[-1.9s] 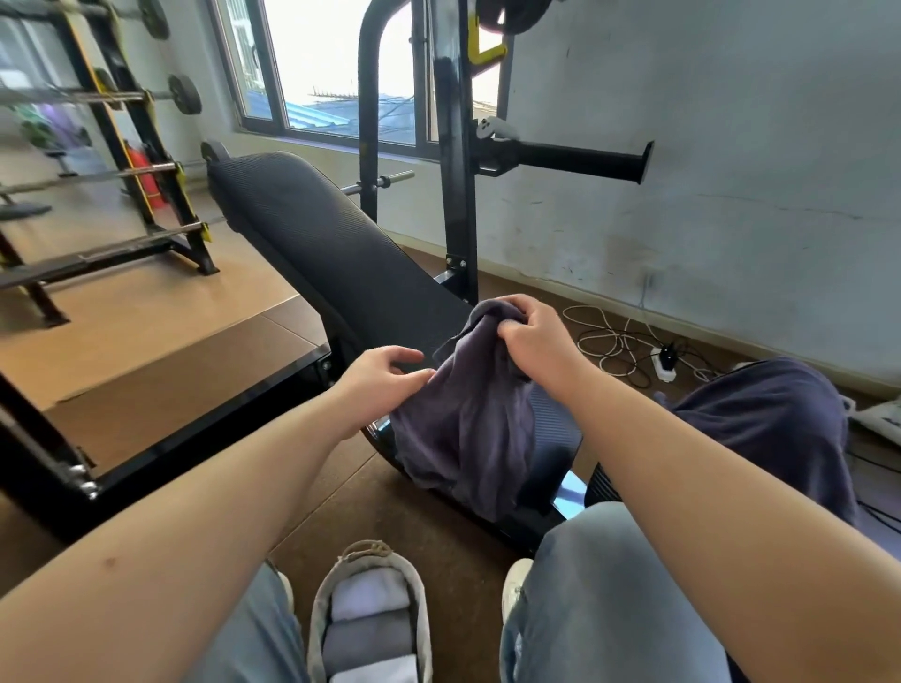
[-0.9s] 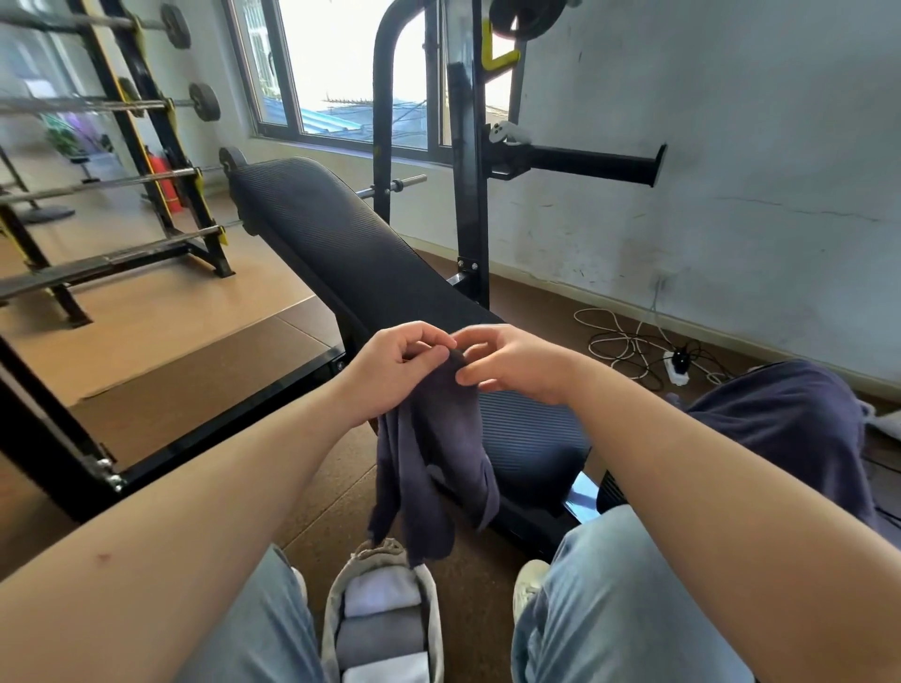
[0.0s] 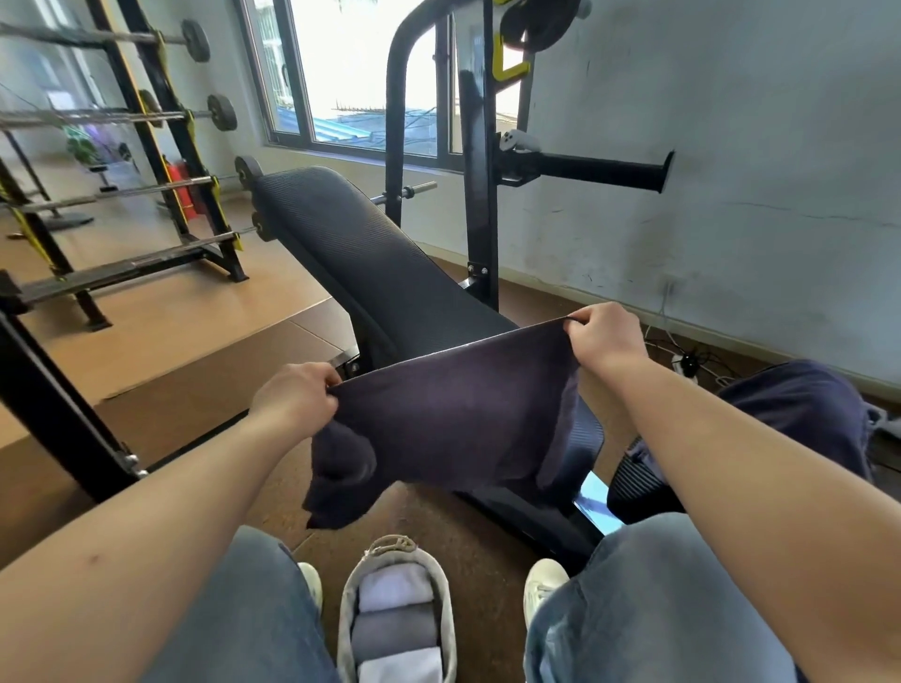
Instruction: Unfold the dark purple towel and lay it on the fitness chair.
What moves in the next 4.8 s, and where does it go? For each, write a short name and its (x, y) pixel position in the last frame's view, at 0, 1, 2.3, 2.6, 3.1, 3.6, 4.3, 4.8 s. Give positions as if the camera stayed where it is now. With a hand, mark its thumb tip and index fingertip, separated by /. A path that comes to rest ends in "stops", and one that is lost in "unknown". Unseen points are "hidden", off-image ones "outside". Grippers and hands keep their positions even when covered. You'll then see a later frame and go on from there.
dark purple towel: (450, 415) (450, 400) (451, 360) (449, 353) (442, 347) (437, 331) (427, 313) (422, 285)
left hand: (331, 392)/(341, 383) (270, 316)/(281, 303) (371, 249)/(379, 253) (386, 250)/(391, 240) (410, 274)/(384, 244) (423, 259)/(402, 228) (374, 255)/(364, 242) (332, 261)/(328, 253)
right hand: (574, 319)/(561, 321) (612, 348)/(596, 348) (555, 351)/(553, 356) (549, 356)/(558, 354) (496, 343)/(524, 336) (500, 331)/(529, 330) (465, 328)/(496, 319) (366, 305)/(379, 282)

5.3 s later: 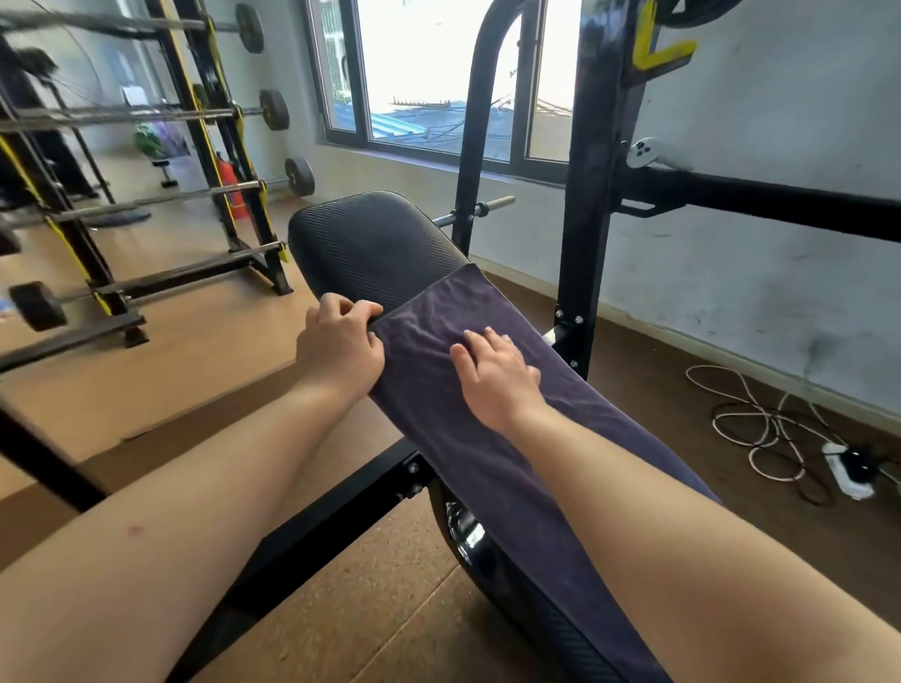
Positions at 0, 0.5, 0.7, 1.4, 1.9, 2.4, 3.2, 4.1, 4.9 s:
dark purple towel: (486, 444) (478, 421) (483, 424) (539, 455) (539, 440) (537, 435) (538, 420) (533, 413) (471, 389)
left hand: (371, 330)/(375, 306) (423, 317)/(422, 282) (424, 312)/(423, 277) (523, 411)/(519, 382) (685, 636)/(688, 612) outside (613, 525)/(619, 523) (440, 366)/(440, 374) (343, 322)/(346, 329)
right hand: (457, 344)/(465, 328) (442, 297)/(460, 273) (447, 298)/(465, 273) (569, 430)/(582, 390) (721, 568)/(729, 537) (733, 555)/(739, 532) (755, 493)/(735, 470) (638, 315)/(633, 302) (486, 259)/(477, 260)

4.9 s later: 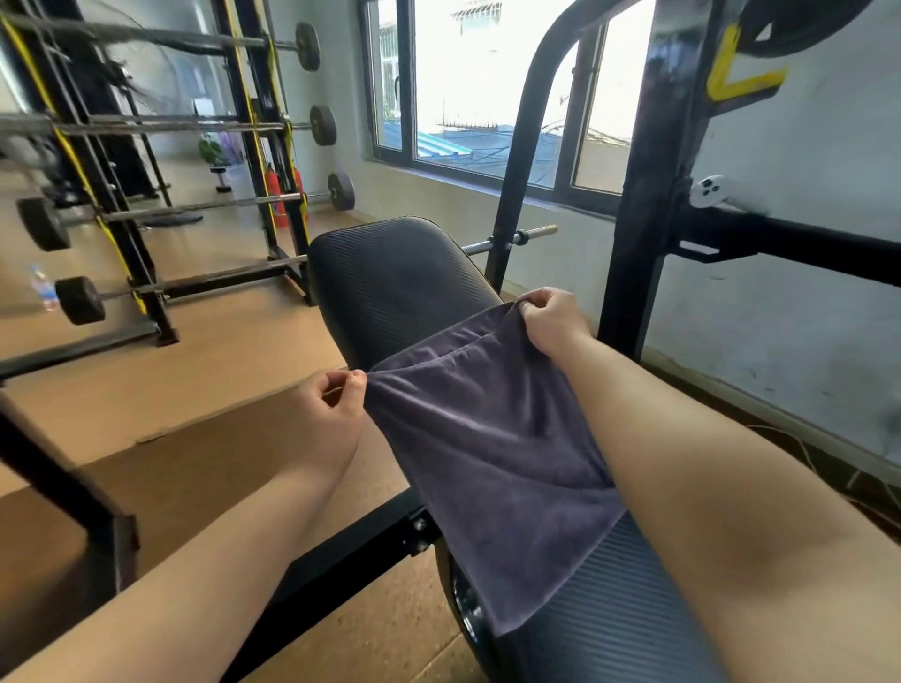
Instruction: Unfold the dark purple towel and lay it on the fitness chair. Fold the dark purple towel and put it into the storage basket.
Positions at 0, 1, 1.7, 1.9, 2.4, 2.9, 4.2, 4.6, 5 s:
dark purple towel: (493, 458) (510, 416) (566, 491) (553, 649) outside outside outside outside outside
left hand: (351, 367)/(355, 374) (347, 329)/(353, 335) (233, 258)/(236, 256) (160, 327)/(146, 323) outside outside outside outside outside
right hand: (524, 301)/(513, 302) (605, 245)/(596, 240) (848, 180)/(817, 174) outside/(881, 282) outside outside outside outside outside

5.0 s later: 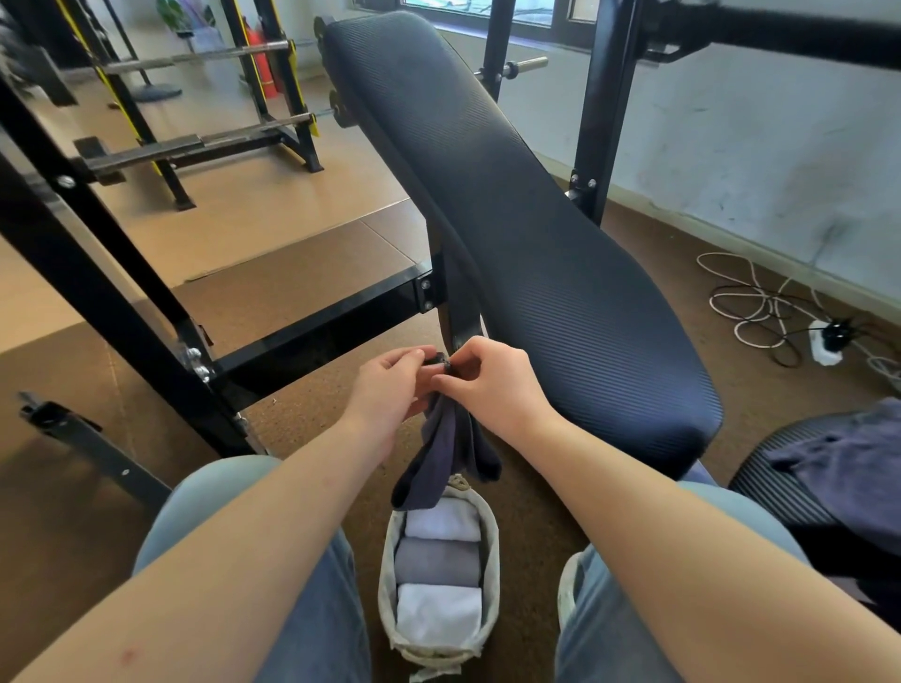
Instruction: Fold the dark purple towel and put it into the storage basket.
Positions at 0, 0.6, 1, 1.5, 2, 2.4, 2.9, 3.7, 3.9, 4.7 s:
dark purple towel: (445, 444) (458, 419) (440, 419) (452, 426) (455, 406) (463, 415) (462, 412) (454, 397) (475, 387) (473, 394)
left hand: (415, 352)/(433, 349) (410, 386)/(395, 374) (396, 361)/(411, 356) (420, 359)/(420, 378) (407, 363)/(400, 359) (431, 395)/(424, 350) (421, 361)/(417, 354) (403, 338)/(403, 334) (413, 341)/(428, 333) (436, 368)/(427, 325)
right hand: (436, 375)/(445, 364) (474, 368)/(468, 358) (498, 379)/(487, 373) (502, 362)/(499, 354) (499, 383)/(509, 351) (502, 396)/(492, 354) (509, 372)/(508, 364) (508, 361)/(514, 344) (527, 339)/(533, 331) (507, 380)/(501, 338)

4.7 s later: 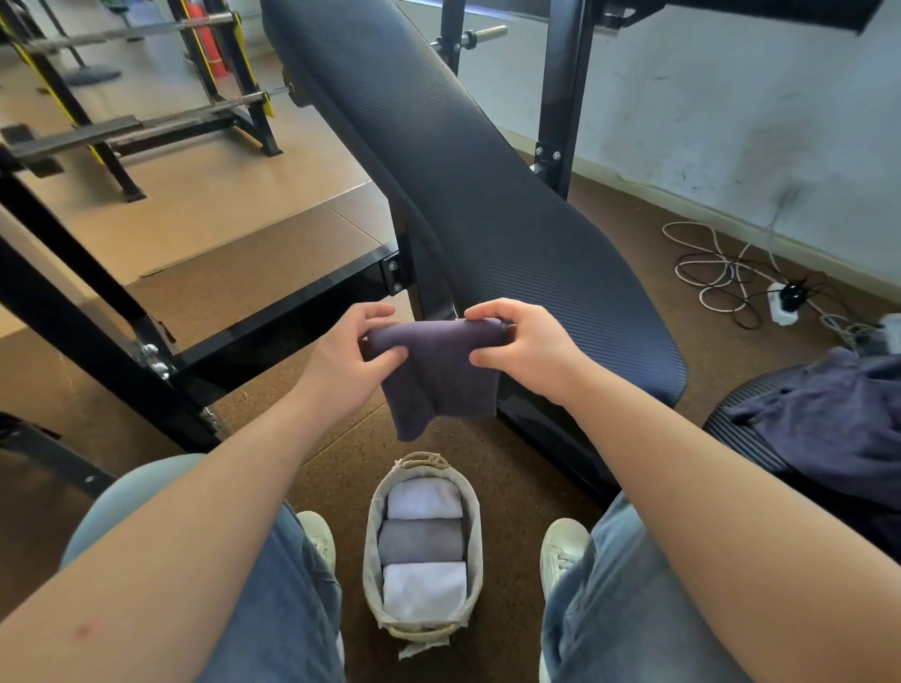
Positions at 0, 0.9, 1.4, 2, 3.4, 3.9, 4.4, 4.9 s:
dark purple towel: (441, 370) (449, 372) (436, 346) (426, 357) (441, 360) (436, 355) (442, 362) (442, 382)
left hand: (401, 346)/(390, 303) (399, 339)/(404, 330) (380, 330)/(395, 329) (372, 336)/(382, 328) (392, 339)/(399, 321) (387, 336)/(395, 319) (398, 343)/(408, 321) (418, 408)/(418, 343)
right hand: (473, 354)/(465, 312) (489, 325)/(489, 311) (468, 353)/(479, 288) (522, 329)/(497, 289) (494, 366)/(476, 341) (497, 321)/(491, 329) (477, 346)/(480, 301) (473, 403)/(456, 346)

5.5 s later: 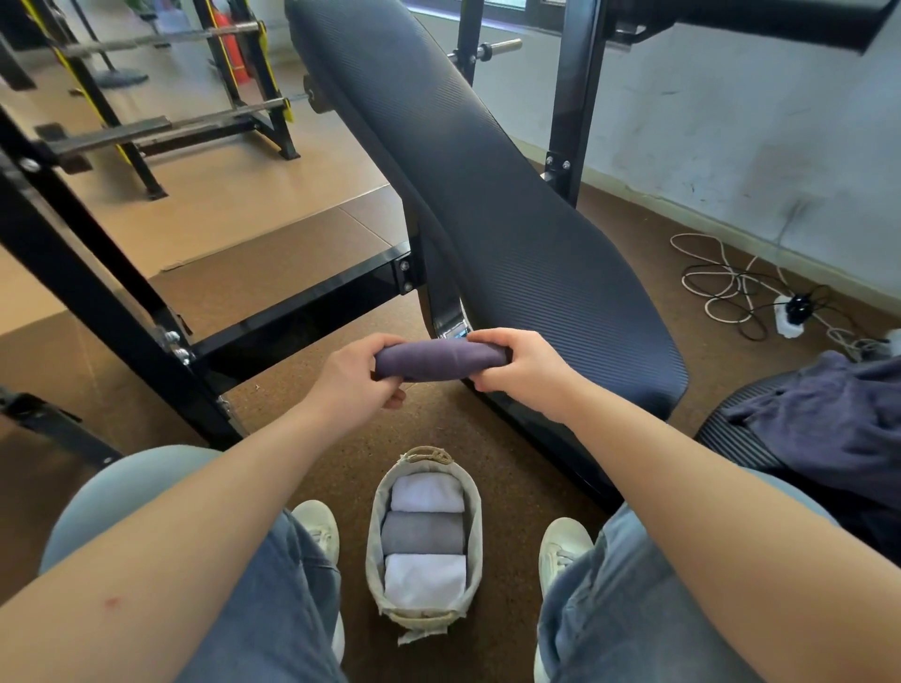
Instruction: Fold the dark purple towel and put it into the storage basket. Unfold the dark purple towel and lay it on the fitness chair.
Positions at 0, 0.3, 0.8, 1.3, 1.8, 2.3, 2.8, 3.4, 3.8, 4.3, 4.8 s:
dark purple towel: (441, 360) (427, 383) (420, 438) (422, 473) (424, 522) (423, 545) (423, 550) (424, 544) (428, 555) stops
left hand: (397, 374)/(403, 338) (400, 395)/(396, 353) (386, 439)/(389, 412) (393, 486)/(399, 458) (396, 533)/(404, 507) (392, 555)/(403, 532) (404, 561)/(417, 539) (401, 555)/(416, 527) (409, 513)/(419, 471) (466, 449)/(483, 396) (653, 401)/(684, 341)
right hand: (477, 379)/(472, 341) (461, 374)/(455, 353) (455, 428)/(449, 416) (456, 482)/(445, 448) (456, 534)/(438, 505) (452, 556)/(435, 529) (445, 569)/(434, 540) (444, 557)/(431, 529) (453, 508)/(441, 463) (519, 447)/(512, 392) (733, 407)/(733, 344)

